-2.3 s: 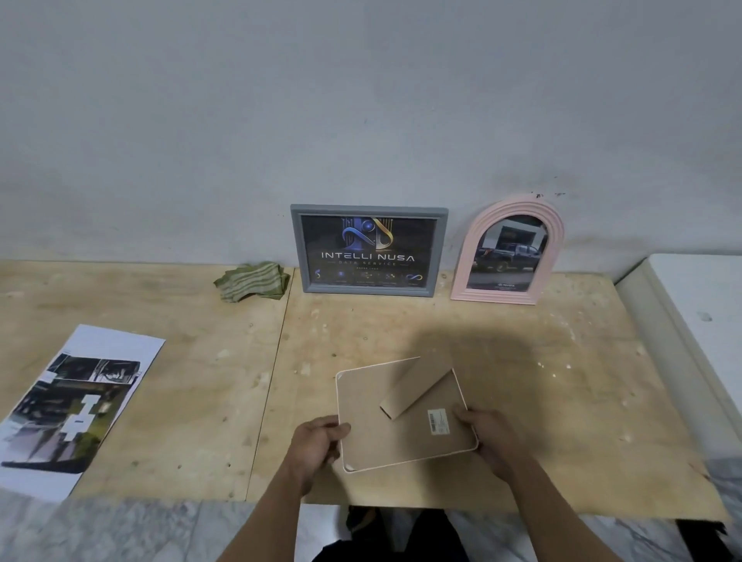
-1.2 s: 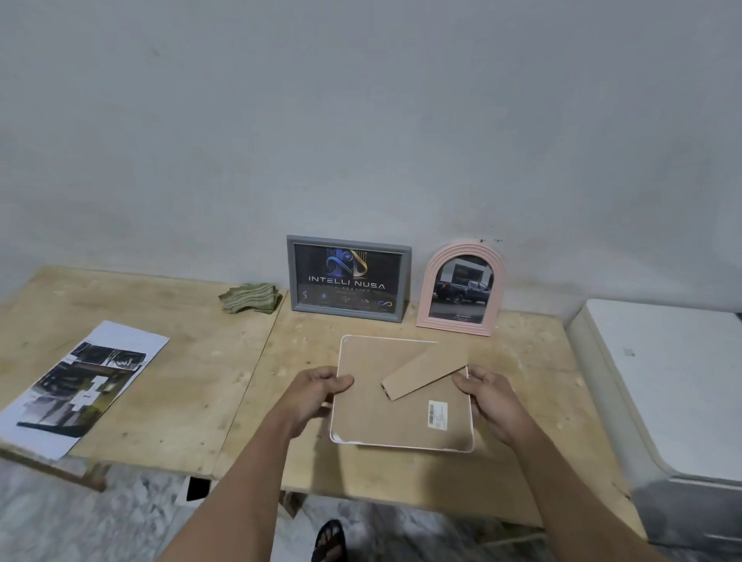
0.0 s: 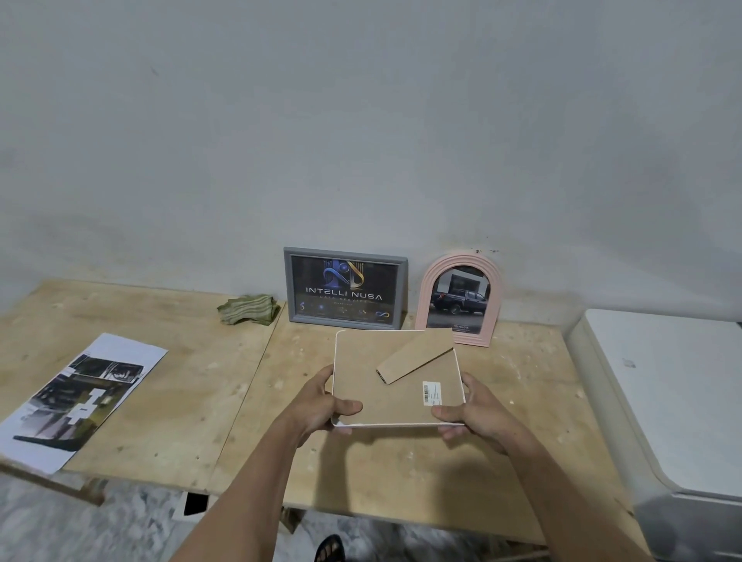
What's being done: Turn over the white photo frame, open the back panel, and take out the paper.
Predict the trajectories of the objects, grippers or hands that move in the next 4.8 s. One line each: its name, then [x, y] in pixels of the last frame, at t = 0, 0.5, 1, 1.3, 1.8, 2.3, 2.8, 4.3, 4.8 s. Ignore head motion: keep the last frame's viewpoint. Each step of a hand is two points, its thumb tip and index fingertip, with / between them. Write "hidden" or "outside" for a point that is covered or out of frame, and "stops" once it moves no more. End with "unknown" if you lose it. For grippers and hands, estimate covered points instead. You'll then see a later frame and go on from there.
white photo frame: [397, 378] [396, 366] [388, 371] [391, 363] [396, 362] [400, 375] [394, 392] [388, 379] [360, 381]
left hand: [360, 411]/[353, 371] [369, 405]/[353, 358] [364, 402]/[350, 369] [367, 399]/[351, 358] [351, 342]/[357, 348] [367, 326]/[373, 330] [369, 322]/[370, 324] [338, 350]/[346, 346] [312, 386]/[313, 352]
right hand: [432, 417]/[439, 379] [421, 411]/[437, 371] [413, 410]/[428, 386] [411, 398]/[433, 375] [447, 351]/[439, 346] [441, 335]/[446, 338] [423, 346]/[432, 350] [436, 369]/[434, 337] [406, 404]/[398, 372]

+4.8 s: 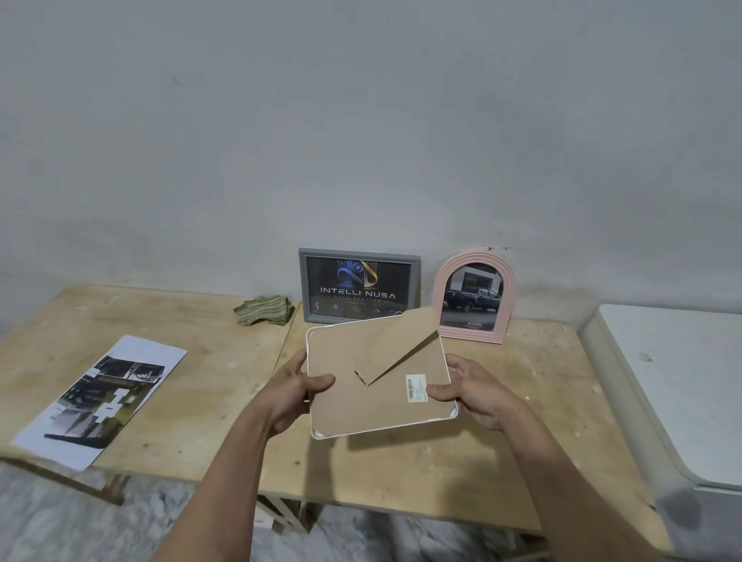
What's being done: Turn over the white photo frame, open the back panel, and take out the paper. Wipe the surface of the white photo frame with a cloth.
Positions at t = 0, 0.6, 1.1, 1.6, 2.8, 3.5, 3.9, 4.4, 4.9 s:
white photo frame: [380, 375] [287, 374] [202, 366] [159, 331] [223, 288] [192, 304] [173, 286] [131, 317] [98, 336]
green striped cloth: [264, 311] [264, 311] hidden hidden hidden [268, 313] [198, 266] [208, 298] [155, 377]
left hand: [334, 381]/[334, 348] [237, 353]/[249, 348] [148, 342]/[165, 353] [120, 339]/[130, 325] [206, 293]/[195, 268] [169, 302]/[173, 297] [148, 284]/[150, 276] [96, 311]/[103, 300] [60, 331]/[60, 319]
right hand: [427, 397]/[418, 367] [337, 356]/[332, 344] [235, 381]/[233, 369] [196, 371]/[175, 373] [244, 318]/[245, 297] [268, 298]/[260, 291] [202, 267]/[185, 260] [183, 281]/[148, 268] [123, 368]/[63, 374]

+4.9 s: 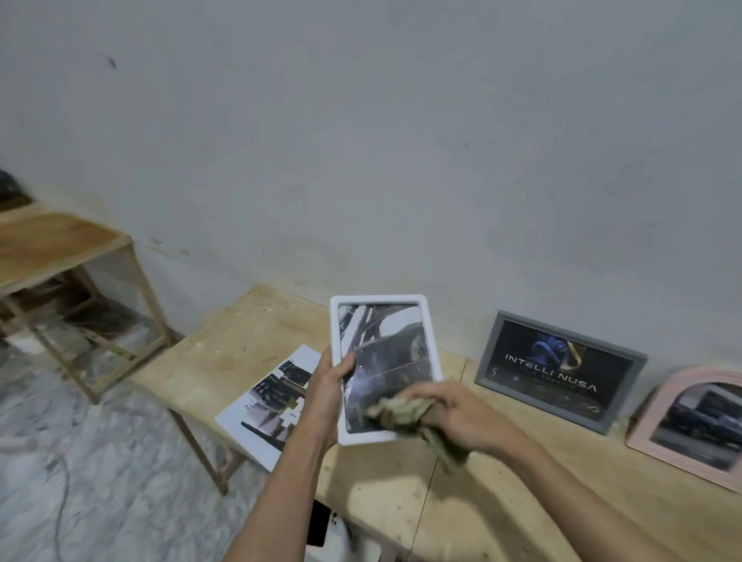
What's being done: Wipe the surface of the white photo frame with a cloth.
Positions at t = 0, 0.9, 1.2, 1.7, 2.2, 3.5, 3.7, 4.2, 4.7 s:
white photo frame: [385, 367] [403, 353] [372, 349] [405, 346] [373, 353] [370, 336] [349, 344] [345, 347] [404, 347]
green striped cloth: [415, 422] [358, 307] [352, 383] [345, 318] [404, 379] [393, 306] [396, 408] [396, 414] [340, 300]
left hand: [355, 353]/[358, 342] [360, 333]/[366, 316] [331, 337]/[338, 328] [364, 342]/[374, 315] [337, 328]/[344, 319] [329, 305]/[340, 299] [309, 314]/[318, 308] [308, 319]/[317, 313] [336, 317]/[345, 305]
right hand: [418, 412]/[388, 407] [374, 335]/[345, 306] [354, 399]/[329, 385] [360, 323]/[342, 300] [424, 379]/[410, 362] [391, 336]/[390, 293] [409, 423]/[383, 393] [412, 409]/[383, 385] [350, 333]/[340, 299]

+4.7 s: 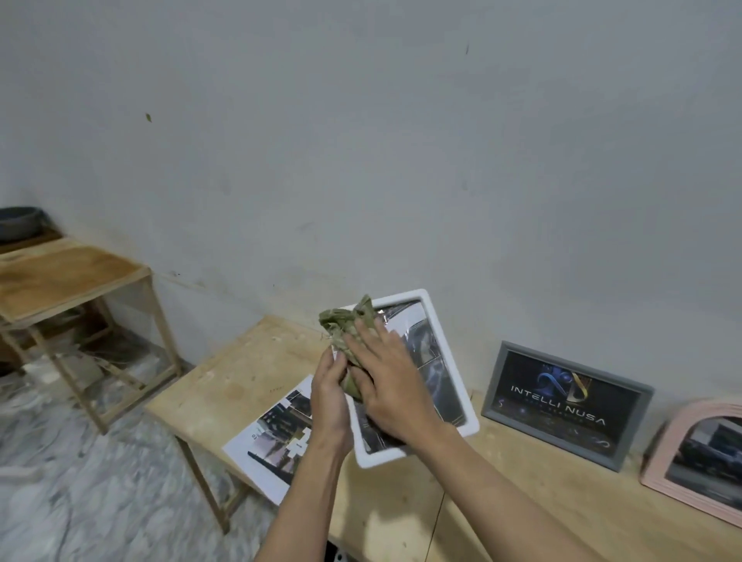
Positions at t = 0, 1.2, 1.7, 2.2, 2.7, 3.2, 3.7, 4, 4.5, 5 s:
white photo frame: [406, 377] [417, 385] [401, 386] [383, 364] [380, 373] [367, 359] [377, 376] [371, 382] [386, 369] [396, 368]
green striped cloth: [345, 331] [401, 307] [404, 302] [361, 406] [388, 288] [381, 372] [336, 429] [391, 441] [413, 378] [384, 413]
left hand: [342, 347]/[351, 336] [368, 334]/[382, 336] [351, 339]/[367, 332] [337, 319]/[345, 318] [341, 336]/[330, 310] [334, 320]/[328, 310] [314, 336]/[327, 352] [324, 337]/[335, 353] [338, 324]/[350, 346] [356, 341]/[362, 351]
right hand: [355, 363]/[345, 330] [420, 332]/[404, 306] [424, 326]/[411, 296] [380, 391]/[358, 372] [415, 317]/[389, 281] [414, 374]/[388, 342] [332, 467]/[332, 428] [419, 453]/[397, 432] [445, 403]/[417, 384] [409, 411]/[391, 397]

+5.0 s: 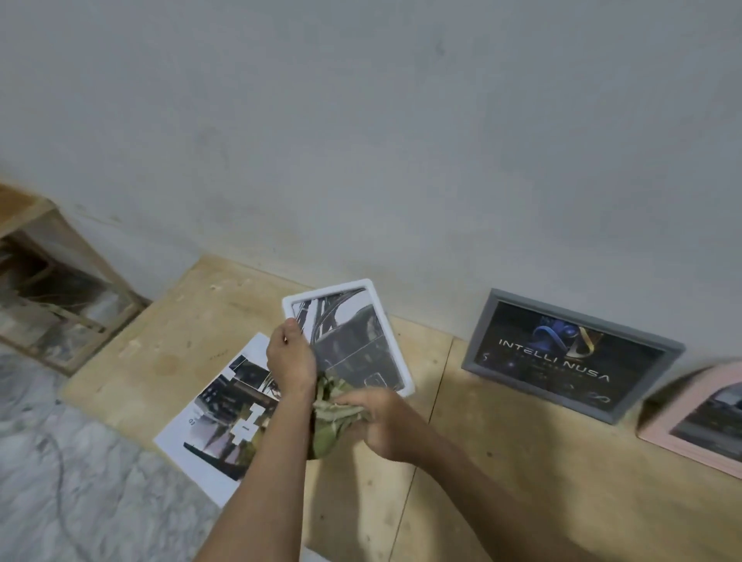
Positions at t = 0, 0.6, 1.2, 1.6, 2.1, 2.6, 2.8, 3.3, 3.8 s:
white photo frame: [348, 348] [339, 338] [376, 353] [493, 425] outside outside outside outside outside
green striped cloth: [330, 415] [410, 340] [419, 331] [419, 331] [419, 331] hidden hidden hidden hidden
left hand: [287, 320]/[301, 327] [292, 320]/[305, 326] [323, 322]/[336, 325] [443, 407]/[455, 392] outside outside outside outside outside
right hand: [360, 420]/[336, 401] [413, 350]/[410, 327] [422, 348]/[413, 345] [562, 449]/[552, 432] outside outside outside outside outside

